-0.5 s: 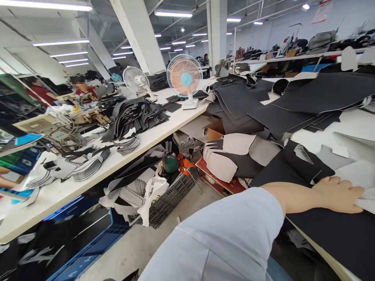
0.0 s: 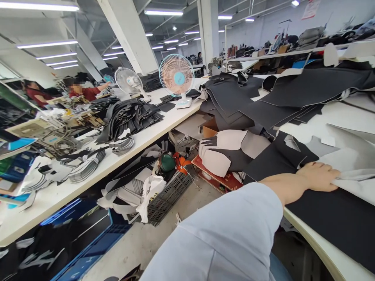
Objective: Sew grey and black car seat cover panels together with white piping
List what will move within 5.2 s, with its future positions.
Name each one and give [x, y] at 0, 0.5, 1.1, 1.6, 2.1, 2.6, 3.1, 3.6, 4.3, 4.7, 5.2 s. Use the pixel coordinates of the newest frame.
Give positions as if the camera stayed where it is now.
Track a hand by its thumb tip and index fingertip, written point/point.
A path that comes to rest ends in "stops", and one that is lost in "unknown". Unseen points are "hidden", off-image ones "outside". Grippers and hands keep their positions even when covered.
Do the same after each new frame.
black and grey seat cover panel assembly: [316, 180] outside outside outside outside outside outside outside outside outside outside
left hand: [335, 185]/[338, 175] [368, 195]/outside outside outside outside outside [346, 198]/outside [340, 186]/[364, 193] [341, 188]/[367, 194] [343, 190]/[368, 196] outside

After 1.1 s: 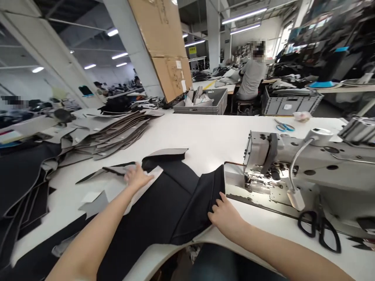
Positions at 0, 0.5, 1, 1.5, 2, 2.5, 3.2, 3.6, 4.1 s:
black and grey seat cover panel assembly: [149, 205] [146, 197] [170, 203] [185, 204] [155, 216] [148, 215] [148, 215] [150, 217] [159, 237]
left hand: [153, 170]/[138, 160] [125, 175]/[126, 169] [170, 233]/[188, 195] [185, 214]/[210, 208] [137, 221]/[149, 204] [128, 220]/[137, 204] [129, 220]/[138, 203] [130, 220]/[139, 204] [155, 222]/[148, 224]
right hand: [215, 215]/[214, 217] [208, 204]/[207, 207] [222, 217]/[213, 210] [222, 214]/[217, 211] [221, 231]/[226, 231] [216, 222]/[213, 206] [220, 221]/[219, 221] stops

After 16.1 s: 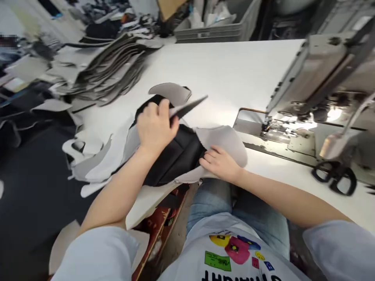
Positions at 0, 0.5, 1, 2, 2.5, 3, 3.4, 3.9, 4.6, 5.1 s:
black and grey seat cover panel assembly: [158, 152] [166, 145] [189, 141] [179, 146] [211, 138] [248, 129] [197, 133] [199, 132] [204, 132] [203, 133]
left hand: [174, 124]/[169, 106] [198, 126]/[196, 119] [214, 118]/[213, 111] [243, 149]/[251, 138] unknown
right hand: [205, 163]/[203, 164] [211, 166]/[211, 169] [235, 142]/[228, 137] [243, 165]/[240, 163] unknown

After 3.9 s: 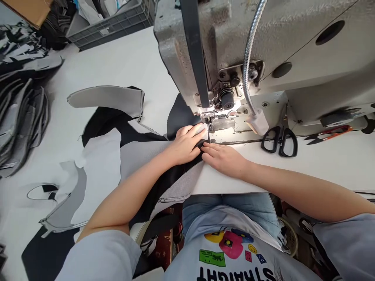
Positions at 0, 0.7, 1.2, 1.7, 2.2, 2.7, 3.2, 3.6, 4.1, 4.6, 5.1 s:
black and grey seat cover panel assembly: [129, 164] [136, 160] [136, 162] [134, 163] [142, 166] [147, 175] [149, 164] [148, 155] [137, 165] [129, 166] [136, 161]
left hand: [196, 146]/[206, 131] [201, 141]/[210, 126] [205, 141]/[210, 127] [204, 142]/[211, 130] [181, 132]/[184, 125] [202, 159]/[208, 147] [203, 142]/[209, 131] [203, 133]/[205, 130] [173, 129]/[164, 145] [147, 141]/[149, 130] [132, 153]/[140, 156]
right hand: [206, 156]/[205, 156] [211, 151]/[208, 152] [210, 150]/[208, 150] [210, 152]/[208, 151] [210, 171]/[204, 169] [206, 192]/[197, 182] [208, 173]/[198, 166] [207, 159]/[197, 153] [208, 165]/[195, 155] [205, 170]/[189, 156] [184, 166]/[181, 157]

